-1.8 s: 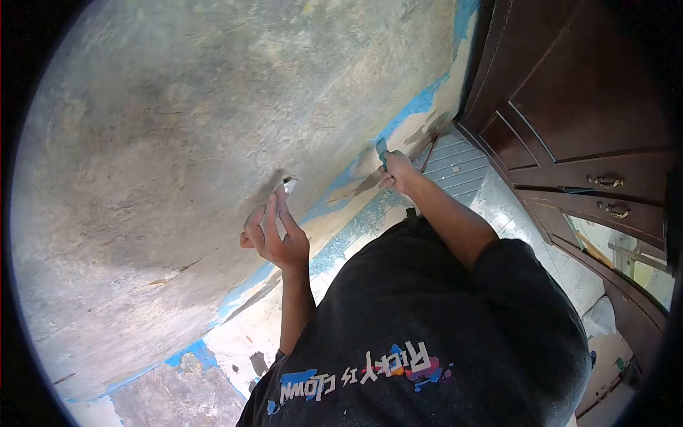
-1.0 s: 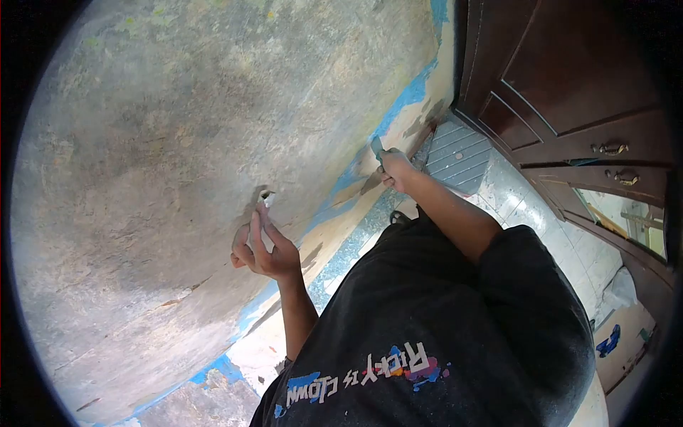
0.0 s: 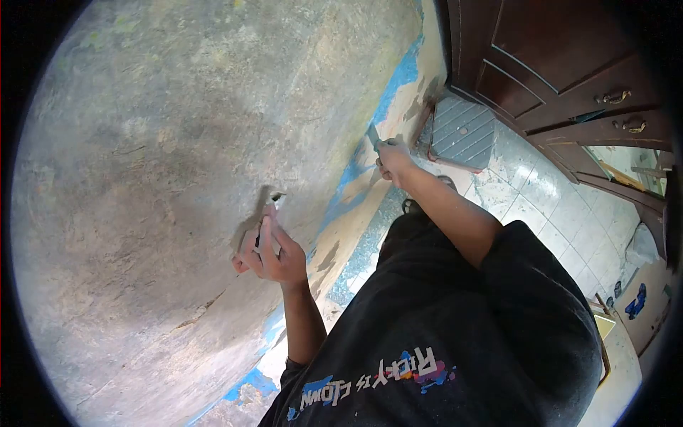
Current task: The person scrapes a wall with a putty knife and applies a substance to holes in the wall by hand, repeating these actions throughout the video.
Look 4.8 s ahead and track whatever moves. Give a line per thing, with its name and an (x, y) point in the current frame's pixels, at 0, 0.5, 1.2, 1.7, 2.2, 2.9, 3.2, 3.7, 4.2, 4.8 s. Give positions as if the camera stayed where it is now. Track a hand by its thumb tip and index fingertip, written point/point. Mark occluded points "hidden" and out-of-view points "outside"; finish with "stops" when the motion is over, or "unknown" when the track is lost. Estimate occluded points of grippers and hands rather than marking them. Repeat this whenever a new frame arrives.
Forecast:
putty knife with teal handle: (377, 143) (383, 138) (375, 144) (381, 143) (382, 137) (383, 139) (383, 138) (386, 141) (390, 135) (389, 132)
metal scraper with wooden handle: (265, 221) (260, 207) (261, 207) (260, 204) stops
left hand: (271, 221)/(265, 217) (266, 209)/(263, 204) (266, 209)/(265, 208) (268, 208)/(267, 207) (269, 209)/(268, 206) stops
right hand: (376, 142)/(378, 148) (381, 137)/(382, 141) (376, 145)/(376, 152) (383, 141)/(383, 148) (381, 135)/(383, 142) (383, 138)/(383, 142) (382, 137)/(383, 144) (385, 140)/(386, 146) (389, 134)/(390, 139) (387, 130)/(391, 137)

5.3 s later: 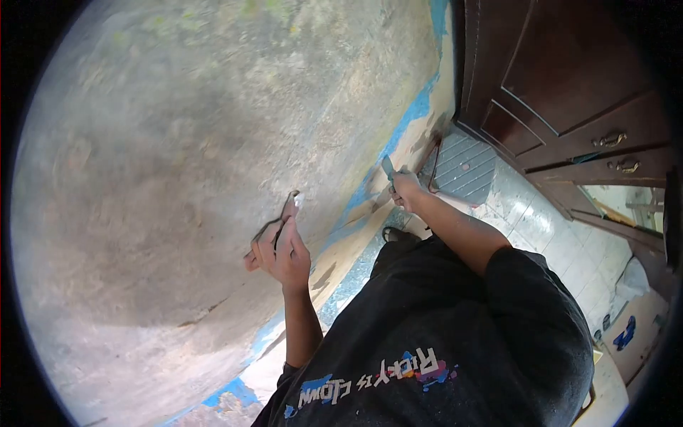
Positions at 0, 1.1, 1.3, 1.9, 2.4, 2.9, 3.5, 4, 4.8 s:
putty knife with teal handle: (391, 175) (377, 203) (368, 212) (366, 210) (369, 210) (369, 211) (373, 206) stops
metal scraper with wooden handle: (284, 220) (256, 286) (253, 295) (253, 298) (262, 288) (264, 281) (265, 279) stops
left hand: (288, 226)/(289, 219) (265, 288)/(251, 288) (262, 296)/(251, 296) (258, 300)/(255, 300) (268, 287)/(267, 291) (270, 281)/(270, 284) (270, 279)/(270, 282) stops
right hand: (392, 172)/(391, 179) (378, 205)/(379, 207) (368, 216)/(369, 216) (364, 216)/(365, 215) (367, 219)/(370, 214) (368, 215)/(373, 211) (373, 214)/(376, 208) stops

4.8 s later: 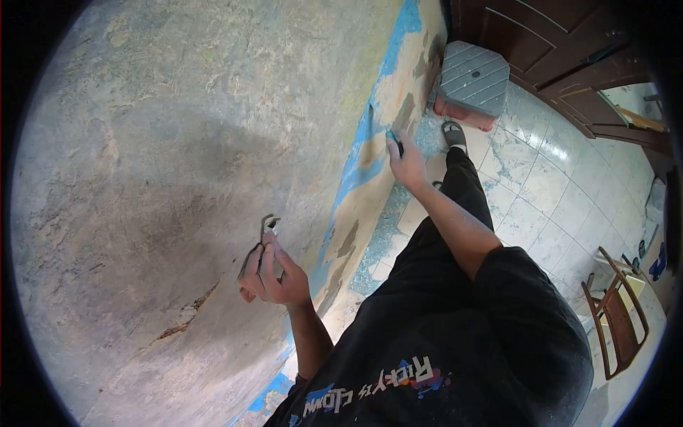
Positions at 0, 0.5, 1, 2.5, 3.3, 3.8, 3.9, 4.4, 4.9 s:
putty knife with teal handle: (388, 132) (395, 112) (395, 114) (398, 106) (397, 103) (397, 106) (402, 81) (398, 111) (395, 118)
right hand: (391, 138)/(394, 132) (393, 124)/(397, 116) (396, 122)/(399, 117) (400, 111)/(403, 105) (398, 110)/(402, 103) (397, 110)/(402, 105) (401, 90)/(405, 86) (401, 119)/(405, 114) (395, 128)/(398, 122)

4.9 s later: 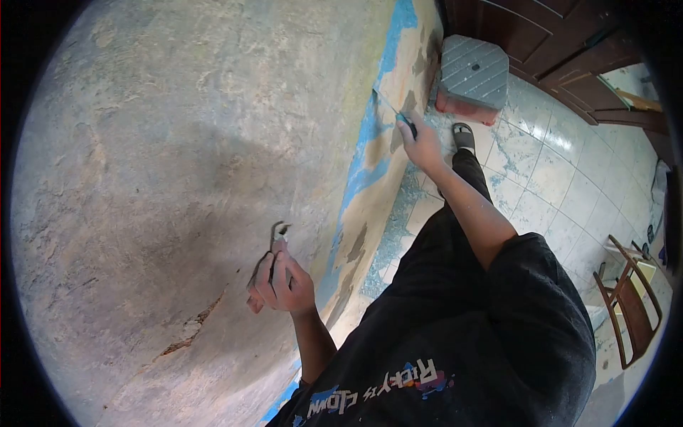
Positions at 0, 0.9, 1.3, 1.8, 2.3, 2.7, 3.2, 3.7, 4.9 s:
putty knife with teal handle: (398, 114) (397, 109) (397, 113) (399, 107) (394, 108) (398, 92) (393, 110) (428, 66) (400, 62)
metal scraper with wooden handle: (275, 251) (273, 249) (272, 248) (273, 251) (272, 255) (276, 255) (275, 256) (267, 267) (264, 225)
left hand: (278, 253)/(282, 257) (278, 251)/(280, 252) (278, 248)/(278, 251) (279, 247)/(280, 253) (276, 255)/(276, 257) (280, 257)/(280, 258) (279, 257)/(280, 259) (276, 264)/(280, 266) (286, 218)/(253, 223)
right hand: (400, 124)/(402, 118) (399, 118)/(402, 112) (398, 117)/(402, 111) (400, 115)/(403, 110) (394, 114)/(398, 109) (397, 103)/(401, 98) (393, 115)/(401, 109) (421, 62)/(425, 70) (406, 61)/(403, 56)

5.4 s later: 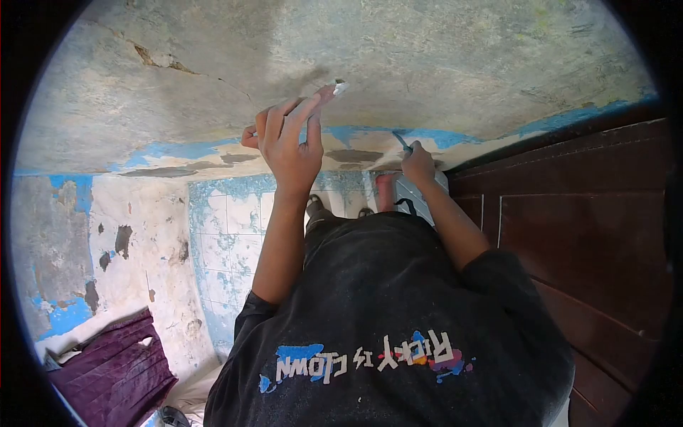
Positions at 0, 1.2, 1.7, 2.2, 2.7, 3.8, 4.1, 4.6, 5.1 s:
putty knife with teal handle: (406, 146) (404, 147) (403, 146) (404, 145) (413, 153) (390, 151) (389, 143) stops
metal scraper with wooden handle: (309, 105) (315, 77) (319, 77) (313, 76) (312, 77) (274, 75) (279, 75) (279, 76) (272, 85)
left hand: (314, 114)/(317, 97) (317, 88)/(327, 76) (319, 87)/(331, 76) (312, 86)/(324, 75) (315, 88)/(323, 78) (275, 78)/(276, 83) (276, 79)/(278, 85) (277, 80)/(277, 87) (274, 89)/(273, 94)
right hand: (406, 152)/(411, 150) (404, 155)/(410, 152) (406, 152)/(409, 148) (404, 151)/(408, 147) (408, 159)/(411, 161) (389, 153)/(386, 154) (386, 145)/(384, 146) stops

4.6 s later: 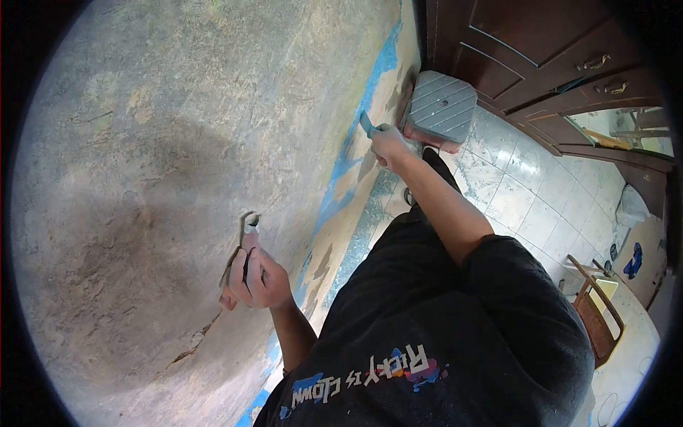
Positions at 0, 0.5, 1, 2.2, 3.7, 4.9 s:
metal scraper with wooden handle: (246, 246) (254, 253) (273, 241) (278, 222) (278, 218) (280, 217)
left hand: (250, 247)/(257, 253) (260, 250)/(263, 258) (276, 240)/(281, 248) (277, 225)/(290, 231) (278, 223)/(288, 226) (280, 220)/(290, 225)

